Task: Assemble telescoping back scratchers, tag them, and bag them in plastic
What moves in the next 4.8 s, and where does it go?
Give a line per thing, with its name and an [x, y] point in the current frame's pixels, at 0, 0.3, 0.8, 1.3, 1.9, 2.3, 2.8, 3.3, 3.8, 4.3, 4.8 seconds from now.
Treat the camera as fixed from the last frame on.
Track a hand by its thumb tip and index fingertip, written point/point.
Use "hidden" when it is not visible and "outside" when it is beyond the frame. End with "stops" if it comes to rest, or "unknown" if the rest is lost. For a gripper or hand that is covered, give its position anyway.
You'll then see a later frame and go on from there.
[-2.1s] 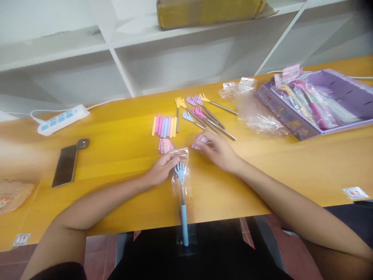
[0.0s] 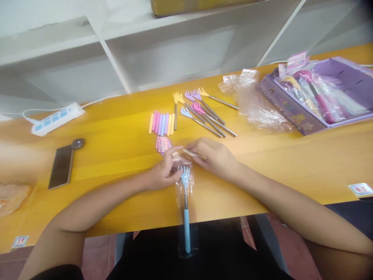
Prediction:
small pink paper tag: [191, 153] [196, 140] [200, 139] [188, 149] [185, 152] [184, 154] [183, 154] [183, 156] [182, 158] stops
left hand: [182, 173]/[182, 147] [182, 174]/[189, 150] [182, 176]/[187, 150] [181, 179]/[186, 149] [181, 181]/[186, 149] [181, 182]/[186, 148] [176, 179]/[186, 147] [174, 176]/[184, 144] [175, 177]/[183, 147] [180, 177]/[184, 146] [182, 167]/[187, 163]
right hand: [190, 154]/[190, 153] [193, 145]/[192, 142] [201, 141]/[201, 134] [194, 150]/[189, 144] [191, 153]/[188, 148] [193, 154]/[187, 150] [192, 157]/[182, 147] [192, 158]/[181, 150] [192, 156]/[186, 148] [189, 156]/[187, 151] [187, 163]/[186, 162]

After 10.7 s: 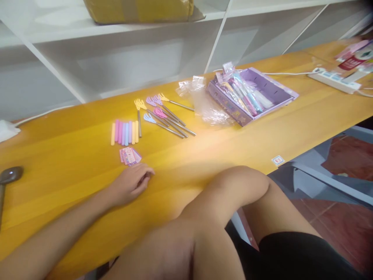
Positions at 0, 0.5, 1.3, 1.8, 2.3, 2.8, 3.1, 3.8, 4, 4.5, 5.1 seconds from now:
yellow handle sleeve: [113, 134] [113, 134] [113, 134] [107, 134] [105, 138] [124, 151] [144, 169] [140, 167] [138, 166] [136, 168] [131, 164]
telescoping rod with yellow claw: [139, 119] [139, 119] [139, 119] [141, 122] [149, 118] [155, 120] [168, 136] [173, 141] [174, 142] [173, 145] [161, 138]
left hand: [148, 177]/[152, 178] [148, 177]/[153, 178] [107, 142]/[114, 134] [109, 144]/[112, 140] [102, 142]/[106, 139] [123, 154]/[124, 160] [140, 174]/[145, 172] [135, 170]/[143, 167] [133, 170]/[142, 166] [131, 175]/[140, 169] [127, 171]/[137, 166]

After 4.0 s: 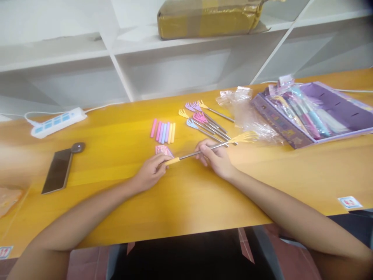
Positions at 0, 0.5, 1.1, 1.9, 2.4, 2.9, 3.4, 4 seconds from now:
yellow handle sleeve: [171, 162] [168, 163] [165, 158] [163, 161] [163, 164] [164, 163] [167, 168] [164, 173]
telescoping rod with yellow claw: [214, 146] [213, 149] [200, 140] [189, 148] [183, 156] [183, 155] [185, 165] [179, 170]
left hand: [166, 165]/[173, 163] [162, 168]/[170, 165] [160, 164]/[169, 161] [159, 165]/[169, 162] [159, 166]/[168, 164] [160, 165]/[168, 164] [169, 170]/[167, 166] [166, 173]/[162, 172]
right hand: [201, 145]/[196, 152] [196, 151]/[190, 157] [224, 129]/[220, 132] [200, 142]/[206, 149] [192, 154]/[196, 158] [192, 155]/[196, 157] [189, 166]/[187, 161] [186, 168]/[184, 165]

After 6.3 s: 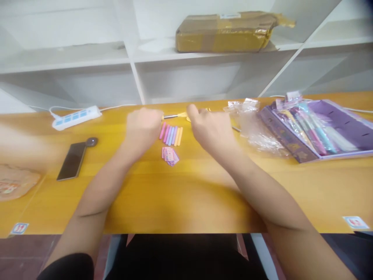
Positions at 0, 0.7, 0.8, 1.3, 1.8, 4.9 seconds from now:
yellow handle sleeve: [160, 117] [158, 128] [158, 128] [161, 128] [160, 125] [143, 108]
telescoping rod with yellow claw: [178, 115] [176, 128] [176, 128] [182, 127] [180, 124] [210, 88]
left hand: [149, 120]/[150, 126] [148, 129]/[148, 138] [147, 129]/[147, 139] [149, 131]/[149, 140] [148, 128]/[148, 137] [130, 115]/[134, 122]
right hand: [204, 115]/[198, 114] [186, 134]/[195, 134] [186, 134]/[196, 134] [196, 131]/[204, 136] [197, 120]/[194, 123] unknown

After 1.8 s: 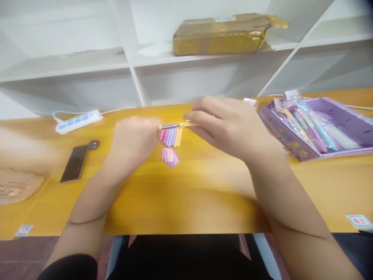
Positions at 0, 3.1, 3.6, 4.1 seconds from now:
yellow handle sleeve: [159, 127] [142, 111] [139, 119] [139, 119]
telescoping rod with yellow claw: [179, 125] [207, 90] [202, 100] [187, 108]
left hand: [148, 129]/[148, 138] [130, 118]/[134, 124] [129, 126]/[127, 135] [123, 129]/[127, 135]

